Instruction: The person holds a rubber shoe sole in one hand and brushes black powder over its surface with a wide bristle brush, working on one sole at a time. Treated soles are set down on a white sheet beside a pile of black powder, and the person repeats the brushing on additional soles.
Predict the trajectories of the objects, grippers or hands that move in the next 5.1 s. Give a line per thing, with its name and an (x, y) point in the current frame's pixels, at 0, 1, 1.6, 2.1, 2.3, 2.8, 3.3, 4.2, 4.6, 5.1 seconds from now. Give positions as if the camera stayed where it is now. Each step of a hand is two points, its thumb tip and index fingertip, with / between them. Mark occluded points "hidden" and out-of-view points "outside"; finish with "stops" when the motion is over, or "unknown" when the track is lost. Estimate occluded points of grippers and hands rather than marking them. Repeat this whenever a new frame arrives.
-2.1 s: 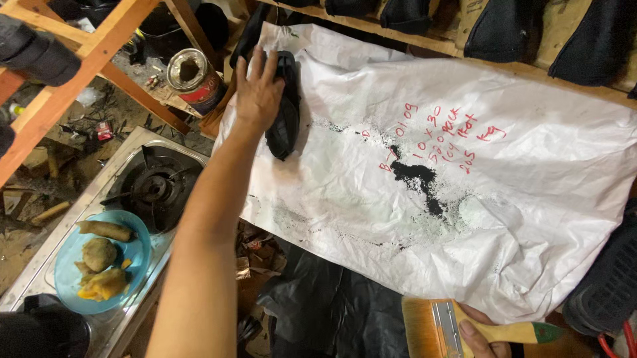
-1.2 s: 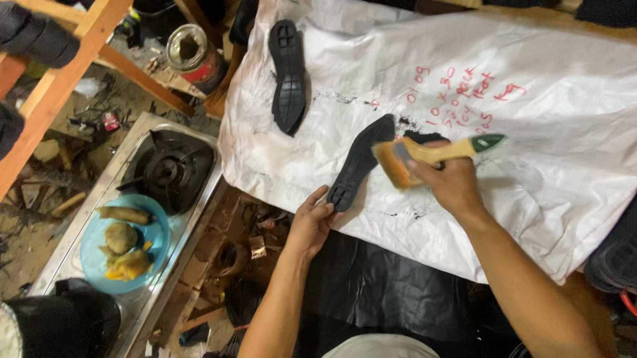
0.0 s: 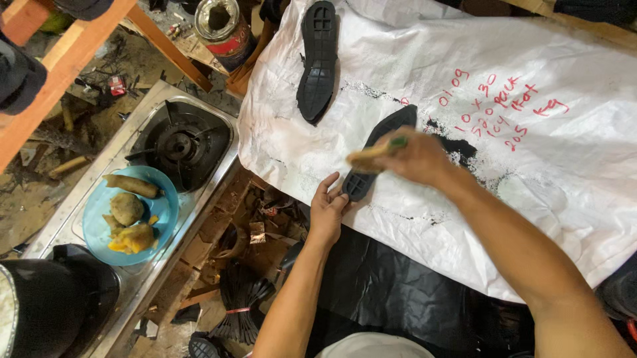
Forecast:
wide bristle brush with green-tipped wooden handle: (374, 154) (382, 156) (386, 155) (415, 83) (438, 95) (376, 162) (430, 90) (431, 125) (458, 130) (434, 175)
black rubber shoe sole: (378, 147) (377, 146) (376, 143) (374, 146) (376, 143) (387, 138) (374, 152) (385, 176) (350, 178) (407, 198)
left hand: (346, 197)/(340, 174) (342, 192)/(334, 171) (344, 188)/(340, 171) (344, 187)/(340, 166) (349, 192)/(347, 170) (347, 184)/(350, 172) (338, 186)/(339, 174) (353, 208)/(352, 192) (333, 205)/(324, 182) (366, 256)/(364, 198)
right hand: (377, 165)/(382, 150) (387, 160)/(380, 154) (398, 161)/(395, 147) (404, 91)/(419, 87) (424, 102)/(438, 97) (377, 161)/(380, 150) (411, 100)/(427, 99) (418, 131)/(435, 133) (444, 134)/(456, 135) (421, 183)/(429, 189)

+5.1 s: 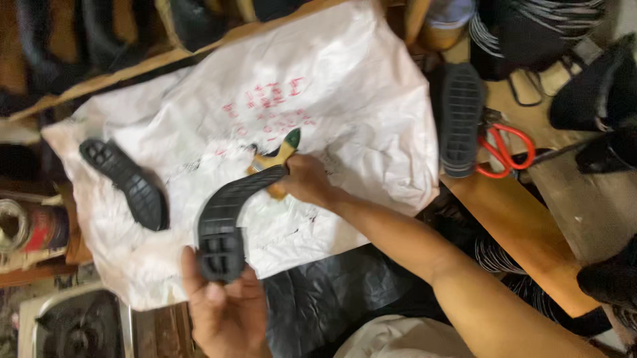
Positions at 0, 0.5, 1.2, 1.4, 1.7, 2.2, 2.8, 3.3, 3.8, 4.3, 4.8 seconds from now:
wide bristle brush with green-tipped wooden handle: (274, 162) (278, 169) (282, 152) (281, 145) (276, 146) (276, 149) (271, 134) (231, 153) (233, 190) (205, 139) (230, 183)
black rubber shoe sole: (225, 211) (469, 103) (446, 103) stops
black rubber shoe sole: (127, 182) (127, 182) (127, 182) (127, 182) (130, 156) (135, 160) (234, 173) (247, 171) (244, 163) (245, 171) (240, 161)
left hand: (217, 285)/(190, 242) (448, 154)/(435, 121) (402, 140)/(388, 118) (243, 133)/(226, 117) (123, 128)/(82, 116) (102, 119)/(75, 105) (231, 221)/(225, 212) (243, 223)/(237, 211) (243, 222)/(235, 209) (239, 220)/(233, 209) (235, 218)/(230, 207)
right hand: (269, 177)/(283, 174) (279, 179)/(290, 176) (275, 163)/(287, 159) (275, 155)/(289, 154) (272, 156)/(292, 158) (271, 159)/(276, 151) (263, 148)/(271, 141) (239, 162)/(236, 157) (238, 190)/(230, 188) (211, 147)/(211, 134) (234, 174)/(228, 168)

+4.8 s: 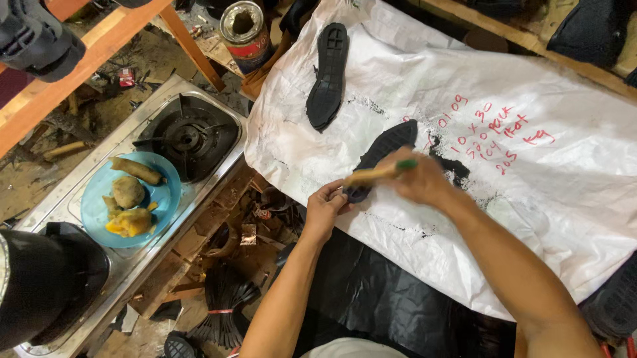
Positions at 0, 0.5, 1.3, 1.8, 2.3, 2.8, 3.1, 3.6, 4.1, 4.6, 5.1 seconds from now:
wide bristle brush with green-tipped wooden handle: (376, 174) (425, 112) (374, 167) (386, 156) (427, 118) (463, 113) (376, 163) (370, 154) (393, 121) (416, 121) (390, 138)
black rubber shoe sole: (380, 157) (377, 161) (388, 151) (380, 163) (377, 164) (370, 162) (370, 145) (368, 147) (359, 164) (374, 147) (368, 163)
left hand: (344, 195)/(346, 182) (345, 195)/(343, 178) (344, 191)/(344, 179) (345, 191)/(343, 179) (339, 192)/(335, 179) (340, 179)/(343, 176) (337, 188)/(344, 182) (337, 186)/(342, 180) (334, 191)/(341, 185) (340, 183)/(342, 178) (342, 189)/(340, 181)
right hand: (387, 172)/(386, 163) (416, 120)/(427, 116) (376, 168)/(380, 159) (382, 159)/(390, 155) (413, 128)/(424, 125) (442, 118)/(447, 116) (377, 159)/(383, 156) (365, 159)/(372, 154) (380, 127)/(392, 127) (407, 120)/(420, 124) (387, 139)/(397, 138)

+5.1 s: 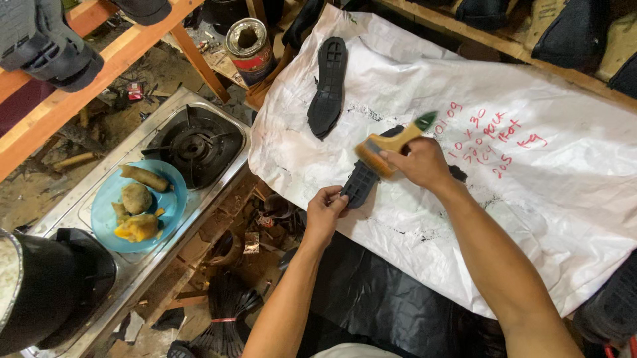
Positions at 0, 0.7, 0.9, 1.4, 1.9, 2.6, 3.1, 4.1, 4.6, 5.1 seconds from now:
wide bristle brush with green-tipped wooden handle: (390, 146) (408, 213) (379, 220) (401, 254) (403, 247) (416, 234) (423, 216) (379, 190) (387, 193) (381, 163)
black rubber shoe sole: (369, 171) (379, 218) (489, 274) (633, 325) (608, 318) stops
black rubber shoe sole: (328, 87) (328, 87) (328, 87) (328, 87) (328, 87) (339, 99) (336, 102) (383, 170) (382, 171) (376, 178)
left hand: (344, 196)/(342, 188) (358, 252)/(359, 214) (467, 300)/(471, 252) (593, 342)/(594, 317) (593, 342)/(590, 324) (359, 93)/(350, 67) (354, 65)/(345, 34) (348, 212)/(348, 195) (346, 210)/(344, 191) (346, 212)/(340, 193)
right hand: (387, 147)/(397, 145) (401, 215)/(402, 209) (399, 242)/(399, 233) (400, 259)/(398, 249) (403, 253)/(400, 246) (408, 237)/(406, 237) (417, 221)/(420, 223) (377, 195)/(378, 187) (392, 199)/(382, 190) (375, 175)/(381, 173)

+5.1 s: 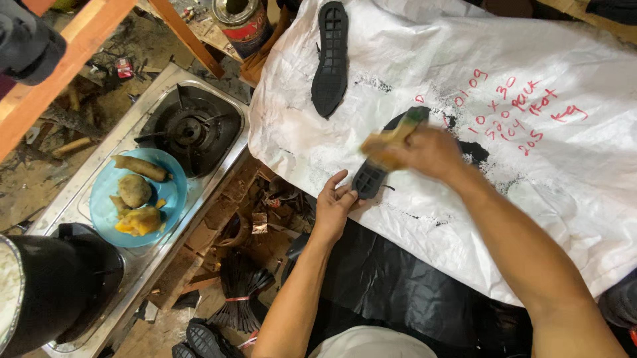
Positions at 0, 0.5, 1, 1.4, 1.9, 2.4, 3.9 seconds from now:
wide bristle brush with green-tipped wooden handle: (392, 139) (427, 100) (411, 120) (381, 168) (434, 94) (496, 102) (440, 115)
black rubber shoe sole: (386, 154) (387, 152) (382, 156) (391, 144) (386, 147) (400, 141) (385, 160)
left hand: (354, 193)/(348, 172) (353, 192)/(346, 171) (352, 187)/(342, 166) (352, 187)/(343, 168) (350, 184)/(347, 171) (353, 167)/(350, 155) (349, 187)/(345, 176)
right hand: (386, 153)/(392, 150) (419, 103)/(431, 100) (400, 130)/(410, 123) (394, 170)/(398, 157) (421, 99)/(435, 98) (478, 106)/(486, 103) (431, 120)/(445, 121)

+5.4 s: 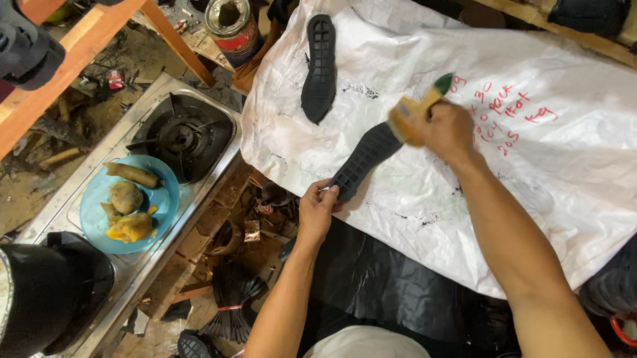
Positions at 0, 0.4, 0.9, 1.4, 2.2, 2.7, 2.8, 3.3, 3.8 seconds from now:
wide bristle brush with green-tipped wooden handle: (419, 110) (458, 147) (416, 249) (375, 262) (429, 263) (418, 256) (417, 258) (403, 268) (432, 180)
black rubber shoe sole: (365, 159) (378, 152) (415, 190) outside outside stops
black rubber shoe sole: (318, 69) (318, 69) (318, 69) (318, 69) (318, 69) (332, 78) (333, 80) (312, 63) (375, 156)
left hand: (335, 189)/(335, 184) (349, 185)/(342, 169) (393, 218)/(392, 179) outside (556, 230)/(563, 200) (345, 52)/(320, 22) (346, 47)/(325, 10) (300, 51)/(294, 35) (340, 196)/(338, 181)
right hand: (409, 109)/(425, 113) (443, 152)/(449, 152) (409, 256)/(406, 241) (380, 287)/(380, 277) (407, 270)/(405, 268) (409, 265)/(410, 262) (411, 264)/(410, 259) (400, 276)/(402, 261) (420, 191)/(424, 181)

